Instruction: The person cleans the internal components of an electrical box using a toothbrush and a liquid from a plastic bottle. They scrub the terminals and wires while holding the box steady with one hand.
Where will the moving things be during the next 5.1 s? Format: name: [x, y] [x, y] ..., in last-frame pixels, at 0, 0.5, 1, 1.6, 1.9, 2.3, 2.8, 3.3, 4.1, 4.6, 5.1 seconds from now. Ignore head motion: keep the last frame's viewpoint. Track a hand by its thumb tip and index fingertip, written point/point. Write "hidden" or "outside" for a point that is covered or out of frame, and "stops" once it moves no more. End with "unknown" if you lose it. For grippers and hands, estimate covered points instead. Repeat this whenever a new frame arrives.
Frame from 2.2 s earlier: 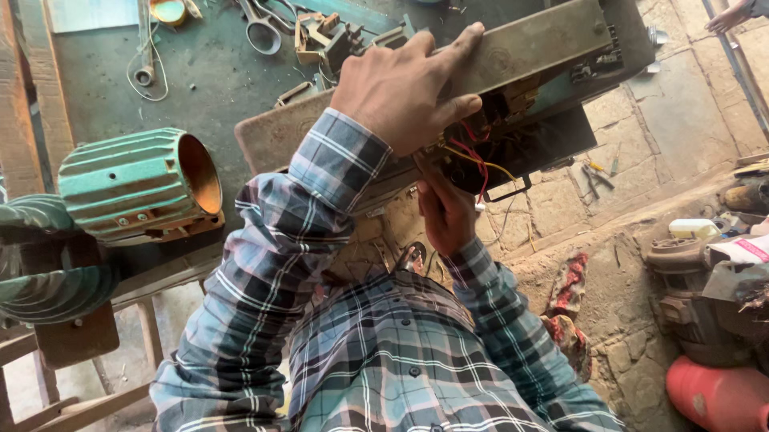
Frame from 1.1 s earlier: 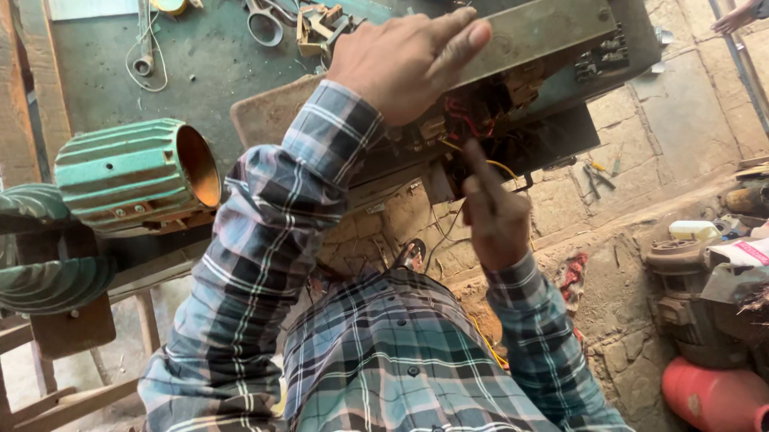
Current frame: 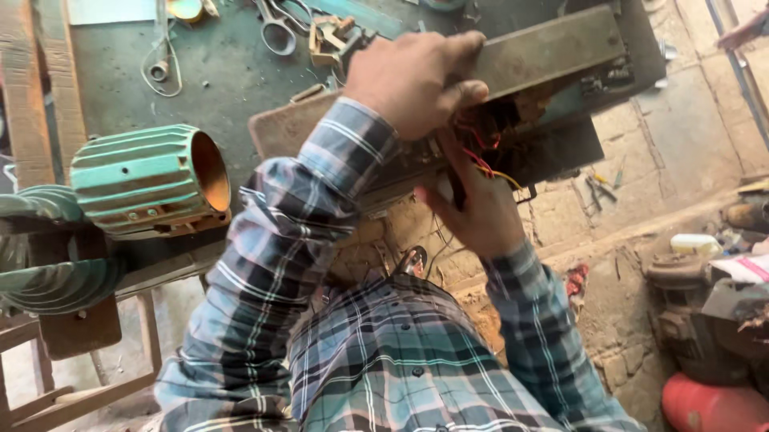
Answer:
grey metal electrical box with wiring: [463, 98] [465, 96] [449, 100] [452, 107] [443, 115] [425, 114] [423, 114] [436, 116] [407, 101] [427, 102] [428, 97]
dark toothbrush: [454, 180] [445, 143] [437, 144] [457, 177] [357, 202] [349, 189] [325, 213] [339, 207] [525, 206] [523, 157] [494, 124]
left hand: [480, 86]/[473, 35] [484, 90]/[474, 33] [474, 98]/[464, 28] [382, 104]/[368, 70] [384, 107]/[367, 68] [373, 103]/[348, 91] [373, 105]/[352, 96] [376, 109]/[356, 92] [368, 128]/[304, 74] [384, 128]/[338, 62] [385, 135]/[335, 70]
right hand: [417, 173]/[442, 104] [409, 161]/[429, 109] [418, 145]/[430, 104] [435, 167]/[437, 121] [330, 186]/[332, 139] [317, 193]/[336, 139] [291, 210]/[296, 142] [303, 187]/[298, 140] [532, 215]/[523, 189] [515, 153]/[517, 125] [494, 128]/[486, 98]

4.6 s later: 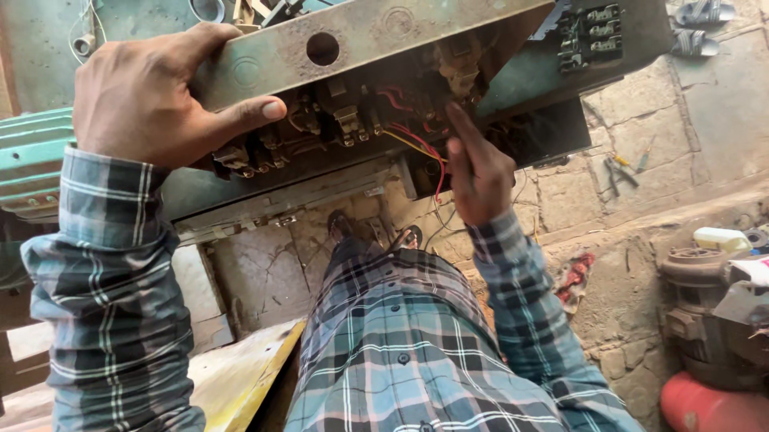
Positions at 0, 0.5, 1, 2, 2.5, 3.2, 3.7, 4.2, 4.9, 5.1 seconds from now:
dark toothbrush: [464, 150] [448, 109] [435, 123] [434, 118] [437, 121] [439, 124] [470, 156] [467, 141] [441, 127] [439, 122]
left hand: [283, 111]/[235, 32] [283, 120]/[235, 42] [281, 129]/[231, 53] [280, 124]/[227, 48] [280, 126]/[228, 46] [277, 124]/[227, 55] [278, 130]/[229, 53] [273, 127]/[225, 54] stops
right hand: [454, 144]/[458, 113] [445, 114]/[442, 78] [407, 141]/[434, 81] [430, 126]/[434, 94] [412, 141]/[438, 70] [411, 155]/[442, 83] [482, 136]/[452, 120] [465, 144]/[467, 124] [436, 137]/[438, 104] [437, 129]/[439, 94]

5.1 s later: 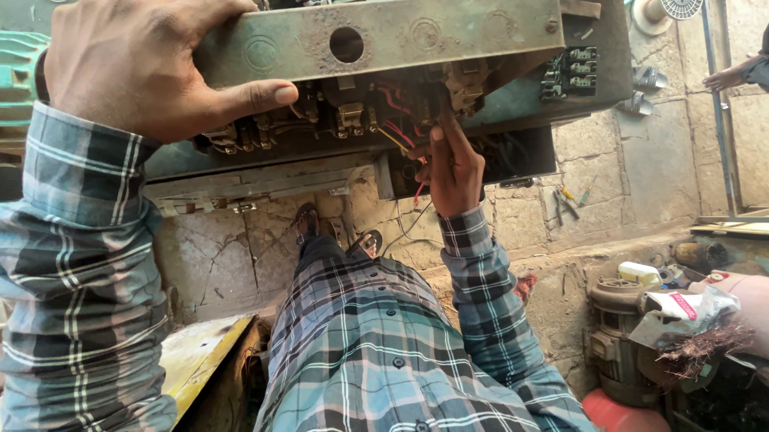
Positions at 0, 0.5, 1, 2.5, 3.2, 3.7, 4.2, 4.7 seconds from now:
left hand: [283, 103]/[236, 18] [283, 96]/[239, 13] [289, 103]/[242, 18] [286, 102]/[234, 16] [278, 101]/[223, 19] [288, 95]/[232, 12] [298, 94]/[248, 27] [302, 100]/[254, 20]
right hand: [438, 131]/[444, 97] [437, 125]/[441, 91] [440, 119]/[443, 84] [408, 147]/[443, 76] [412, 143]/[451, 75] [412, 149]/[447, 74] [414, 146]/[456, 70] [411, 150]/[448, 74]

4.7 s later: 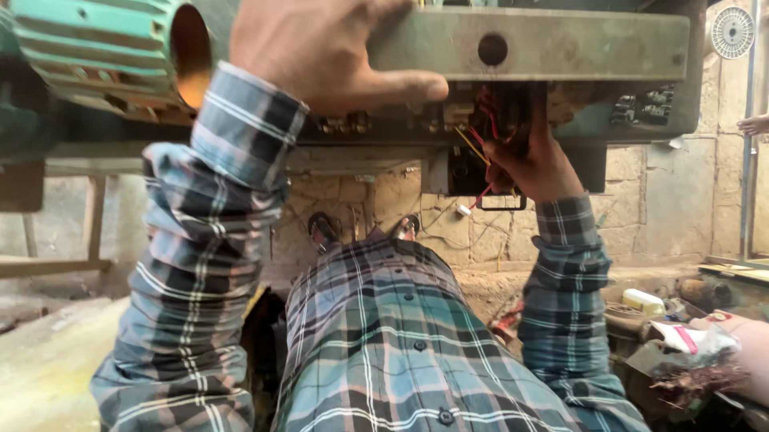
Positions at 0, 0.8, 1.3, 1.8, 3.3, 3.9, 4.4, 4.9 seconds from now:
grey metal electrical box with wiring: [481, 72] [490, 73] [483, 80] [473, 68] [451, 63] [438, 63] [426, 59] [445, 62]
dark toothbrush: [523, 130] [522, 136] [519, 127] [503, 149] [575, 152] [553, 155] [525, 136] [568, 156]
left hand: [434, 92]/[397, 6] [450, 92]/[401, 21] [448, 92]/[404, 13] [425, 89]/[372, 35] [397, 71]/outside [394, 80]/[374, 1] [384, 70]/[368, 8] [406, 76]/[393, 11]
right hand: [488, 155]/[539, 87] [491, 158]/[532, 84] [495, 152]/[531, 76] [483, 165]/[520, 104] [575, 146]/[582, 119] [522, 157]/[584, 94] [507, 165]/[539, 112] [556, 156]/[582, 119]

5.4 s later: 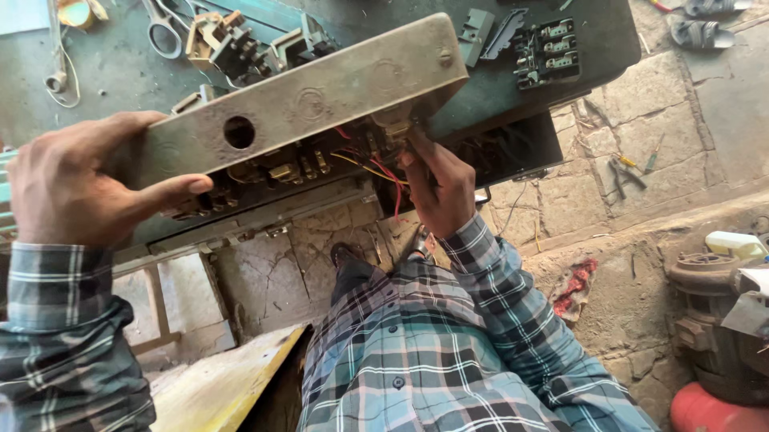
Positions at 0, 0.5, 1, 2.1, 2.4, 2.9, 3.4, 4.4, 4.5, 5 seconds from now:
grey metal electrical box with wiring: [264, 139] [276, 138] [267, 143] [264, 142] [263, 142] [262, 142] [254, 158] [244, 147] [235, 148] [226, 154]
dark toothbrush: [421, 162] [403, 177] [408, 178] [422, 176] [386, 204] [318, 196] [294, 235] [323, 227] [307, 227] [297, 226]
left hand: [203, 183]/[160, 122] [205, 180]/[167, 122] [207, 175]/[163, 126] [211, 179]/[159, 112] [213, 180]/[159, 114] [218, 176]/[156, 114] [212, 185]/[162, 125] [210, 172]/[155, 135] [206, 173]/[150, 133] [205, 175]/[147, 109]
right hand: [411, 155]/[411, 125] [380, 196]/[400, 127] [389, 194]/[407, 126] [418, 179]/[415, 145] [374, 199]/[371, 167] [298, 211]/[305, 163] [278, 240]/[255, 169] [317, 224]/[316, 194] [310, 230]/[304, 202] [269, 224]/[286, 161]

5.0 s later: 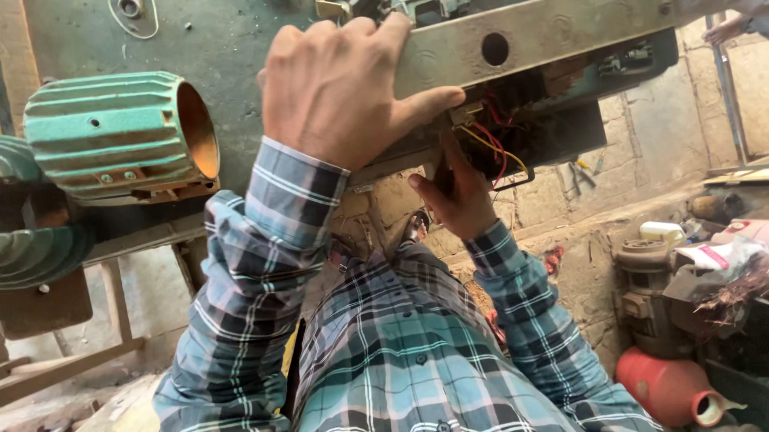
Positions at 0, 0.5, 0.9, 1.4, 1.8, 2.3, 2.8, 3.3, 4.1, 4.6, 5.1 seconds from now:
grey metal electrical box with wiring: [481, 72] [479, 65] [487, 72] [486, 69] [487, 64] [477, 60] [483, 65] [474, 66] [473, 57] [483, 61] [472, 68]
dark toothbrush: [442, 170] [443, 155] [447, 170] [500, 145] [469, 143] [458, 133] [469, 139] [531, 118] [508, 120] [510, 128] [509, 137]
left hand: [455, 91]/[383, 23] [467, 82]/[396, 21] [465, 85]/[389, 25] [449, 92]/[376, 43] [461, 92]/[381, 39] [436, 79]/[366, 34] [451, 81]/[386, 17] [440, 87]/[375, 30] [437, 79]/[367, 29] [449, 76]/[383, 11] [430, 86]/[367, 38]
right hand: [410, 169]/[440, 105] [418, 169]/[443, 106] [419, 166]/[440, 102] [495, 153]/[492, 126] [446, 157]/[460, 99] [442, 172]/[465, 99] [464, 156]/[466, 115] [526, 116]/[527, 94] [484, 144]/[516, 81] stops

